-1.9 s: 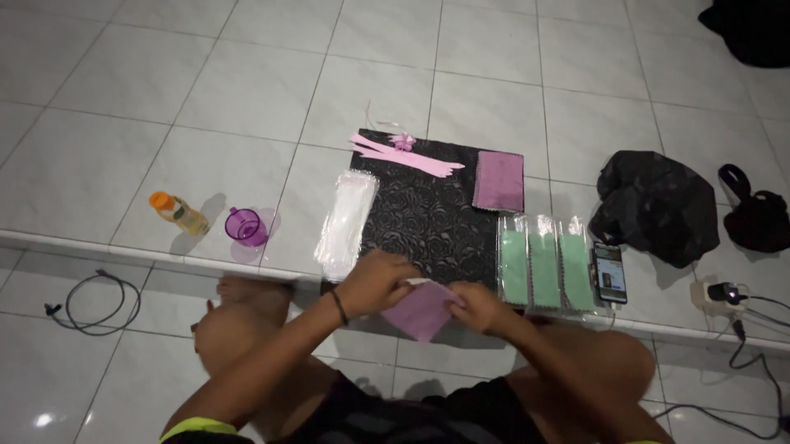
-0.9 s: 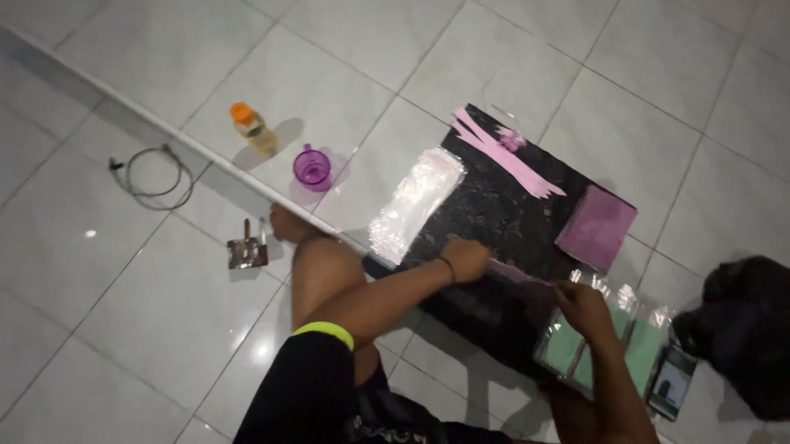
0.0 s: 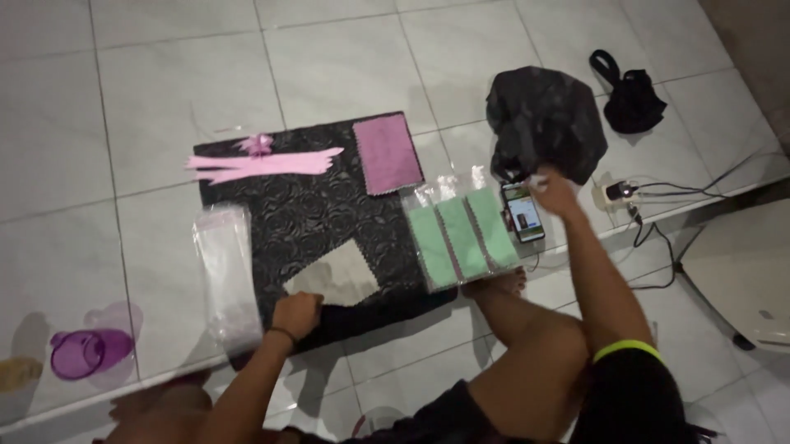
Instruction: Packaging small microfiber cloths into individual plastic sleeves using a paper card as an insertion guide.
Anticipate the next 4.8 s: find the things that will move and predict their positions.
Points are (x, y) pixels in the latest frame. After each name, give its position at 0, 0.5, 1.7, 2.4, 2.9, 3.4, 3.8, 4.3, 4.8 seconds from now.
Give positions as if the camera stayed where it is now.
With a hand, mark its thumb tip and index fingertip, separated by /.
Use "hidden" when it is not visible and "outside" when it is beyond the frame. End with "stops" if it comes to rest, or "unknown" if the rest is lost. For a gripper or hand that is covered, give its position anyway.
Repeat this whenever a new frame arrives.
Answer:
pink microfiber cloth with grey underside: (333, 276) (331, 275) (343, 273) (328, 289) (331, 279) (331, 241) (351, 286) (348, 285) (343, 284)
left hand: (314, 306)/(313, 311) (316, 300)/(312, 309) (320, 302)/(316, 312) (307, 320)/(309, 314) (324, 297)/(327, 294) (312, 272)/(313, 266) (325, 321)/(324, 322) (317, 300)/(315, 305) (312, 290)/(312, 288)
right hand: (525, 186)/(538, 171) (508, 216)/(538, 202) (505, 221)/(496, 188) (380, 321)/(358, 304) (380, 322)/(363, 299) (369, 274)/(372, 249) (394, 331)/(385, 305) (384, 303)/(383, 298) (378, 287)/(375, 275)

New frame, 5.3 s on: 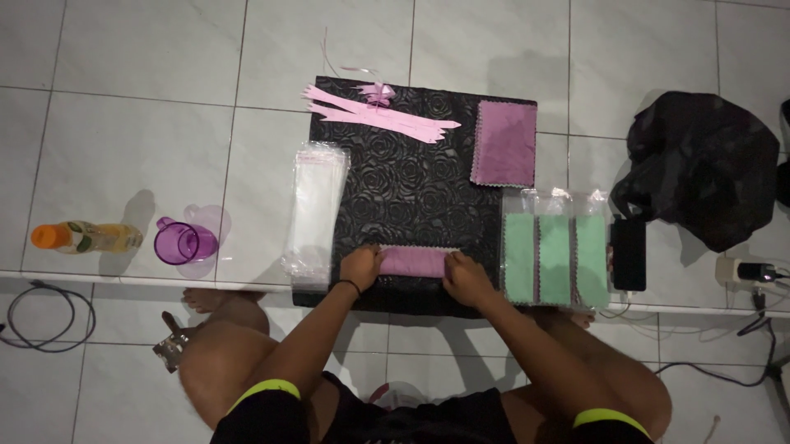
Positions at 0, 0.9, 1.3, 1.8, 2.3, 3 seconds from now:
left hand: (382, 254)/(380, 252) (378, 249)/(375, 247) (386, 269)/(389, 252) (390, 276)/(386, 251) (386, 277)/(384, 250) (382, 280)/(383, 246)
right hand: (445, 279)/(447, 259) (443, 278)/(446, 253) (431, 284)/(416, 260) (409, 298)/(389, 262) (419, 297)/(403, 265) (455, 292)/(447, 258)

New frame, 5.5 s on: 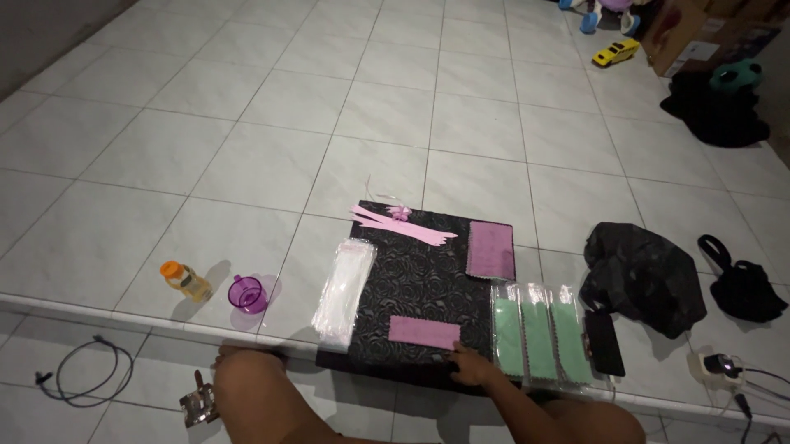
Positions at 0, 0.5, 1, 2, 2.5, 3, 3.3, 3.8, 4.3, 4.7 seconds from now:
clear plastic sleeve: hidden hidden hidden hidden hidden hidden (354, 289) (425, 260) (455, 293) (459, 294)
right hand: (453, 379)/(447, 357) (452, 378)/(449, 358) (453, 379)/(447, 361) (454, 379)/(448, 361) (456, 374)/(451, 358) (454, 374)/(450, 362) (447, 360)/(447, 347) (482, 312)/(474, 310) (480, 284)/(477, 281) (488, 282)/(481, 282)

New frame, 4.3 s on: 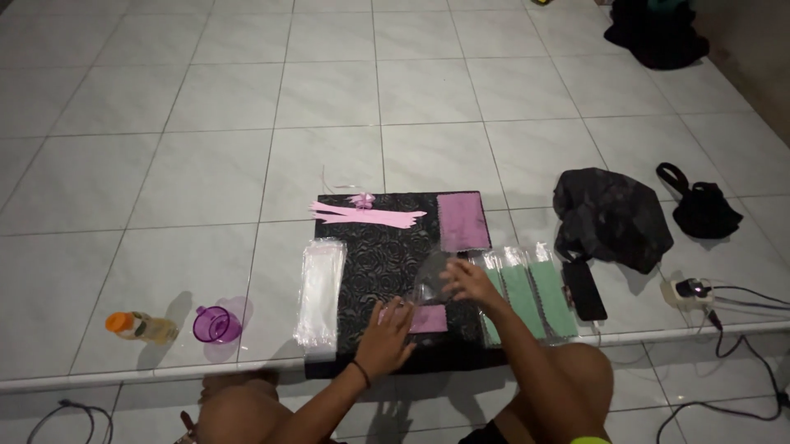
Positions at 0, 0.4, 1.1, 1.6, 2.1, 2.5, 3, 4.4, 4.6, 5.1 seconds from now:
clear plastic sleeve: (427, 281) (431, 282) (408, 311) (414, 309) (422, 302) (413, 292) (414, 297) (440, 285) (440, 282) (410, 292)
left hand: (413, 343)/(412, 307) (413, 340)/(411, 313) (408, 316)/(401, 293) (408, 315)/(404, 309) (425, 343)/(416, 304) (402, 309)/(405, 305) (409, 317)/(409, 312) (412, 336)/(410, 316) (408, 332)/(401, 307) (415, 329)/(394, 286)
right hand: (451, 267)/(448, 263) (459, 264)/(452, 264) (419, 317)/(418, 315) (417, 319)/(419, 315) (416, 316)/(419, 308) (424, 300)/(426, 289) (417, 311)/(415, 292) (473, 254)/(470, 254) (471, 254)/(469, 255) (421, 297)/(418, 293)

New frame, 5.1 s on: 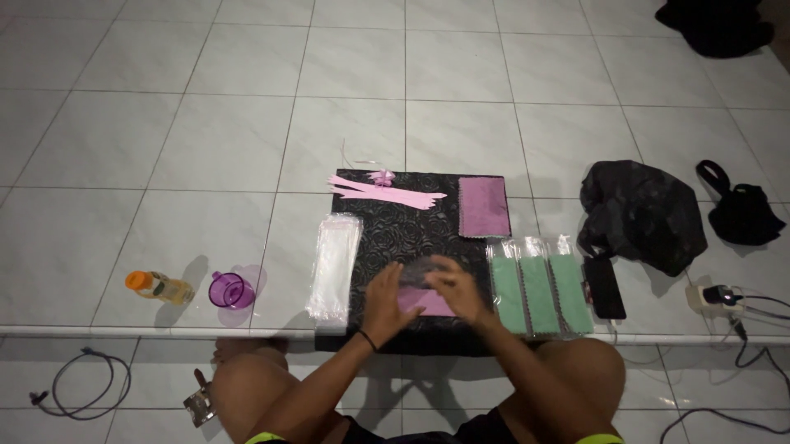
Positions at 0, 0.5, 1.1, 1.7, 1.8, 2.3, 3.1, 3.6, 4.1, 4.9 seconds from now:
pink microfiber cloth with grey underside: (422, 301) (422, 301) (422, 301) (414, 300) (417, 300) (422, 301) (423, 303) (434, 295) (438, 281) (469, 286)
left hand: (422, 309)/(402, 266) (416, 302)/(400, 266) (401, 301)/(393, 269) (399, 300)/(389, 268) (397, 298)/(387, 267) (393, 302)/(382, 271) (394, 304)/(388, 273) (396, 298)/(390, 266) (401, 288)/(391, 254) (407, 293)/(406, 261)
right hand: (429, 279)/(426, 274) (412, 298)/(408, 293) (451, 247)/(441, 239) (432, 307)/(432, 282) (436, 309)/(436, 284) (441, 307)/(443, 291) (430, 307)/(429, 292) (425, 313)/(423, 298) (440, 282)/(439, 280) (462, 290)/(450, 275)

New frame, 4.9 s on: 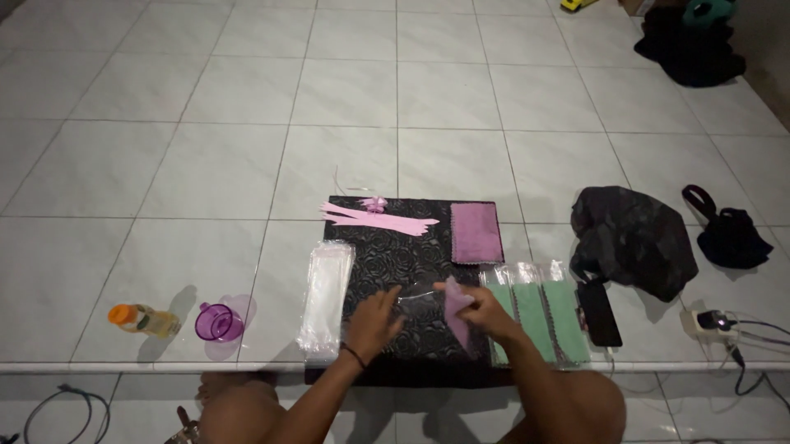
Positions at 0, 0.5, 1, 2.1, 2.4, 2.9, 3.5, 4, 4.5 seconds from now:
pink microfiber cloth with grey underside: (459, 314) (452, 320) (486, 301) (433, 340) (432, 339) (457, 294) (435, 304) (434, 316) (439, 325)
clear plastic sleeve: (418, 302) (418, 309) (433, 299) (403, 317) (404, 317) (404, 299) (403, 311) (393, 321) (398, 328)
left hand: (399, 319)/(398, 286) (408, 327)/(405, 290) (403, 332)/(398, 308) (413, 336)/(405, 289) (407, 331)/(405, 294) (396, 318)/(391, 288) (397, 325)/(399, 294) (399, 332)/(404, 301) (400, 336)/(408, 305)
right hand: (453, 316)/(442, 301) (445, 314)/(453, 319) (480, 296)/(475, 292) (425, 332)/(424, 332) (427, 330)/(423, 330) (452, 301)/(449, 289) (446, 312)/(434, 301) (441, 322)/(432, 316) (443, 329)/(429, 325)

